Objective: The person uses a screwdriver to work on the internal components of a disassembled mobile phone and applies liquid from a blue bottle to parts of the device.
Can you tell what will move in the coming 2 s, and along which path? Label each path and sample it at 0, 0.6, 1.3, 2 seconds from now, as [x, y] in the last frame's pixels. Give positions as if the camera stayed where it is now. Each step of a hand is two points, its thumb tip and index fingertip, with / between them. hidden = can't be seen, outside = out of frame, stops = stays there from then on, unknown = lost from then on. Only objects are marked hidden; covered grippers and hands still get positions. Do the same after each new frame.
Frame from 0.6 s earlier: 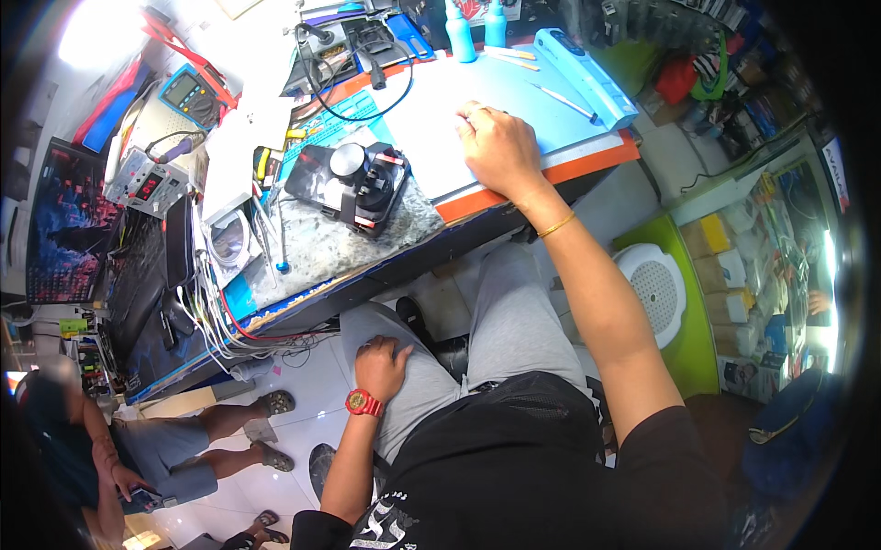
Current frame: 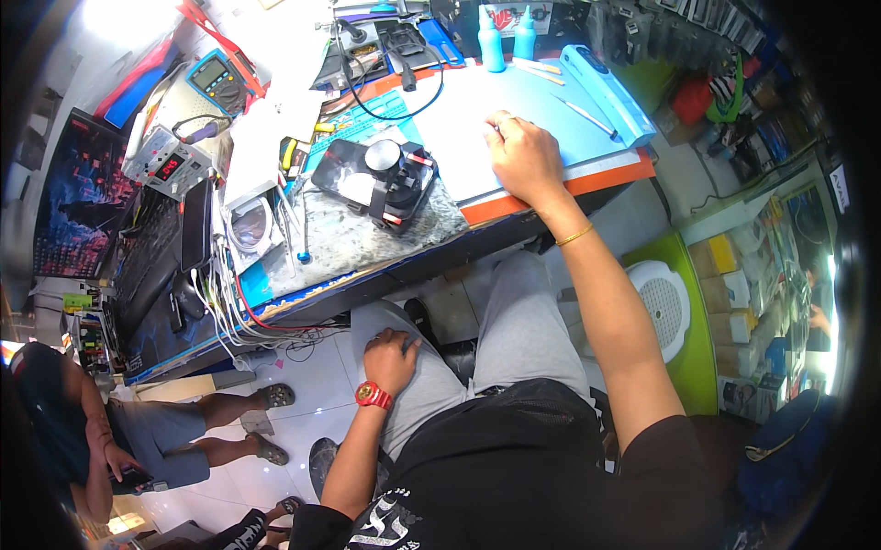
black computer mouse: [190, 300] [190, 300] [190, 300] [186, 247]
left hand: [418, 343]/[407, 338] [421, 343]/[411, 339] [249, 249]/[203, 244] [223, 227]/[193, 243]
right hand: [487, 130]/[488, 125] [493, 129]/[495, 124] [507, 127]/[509, 126] [491, 129]/[493, 129]

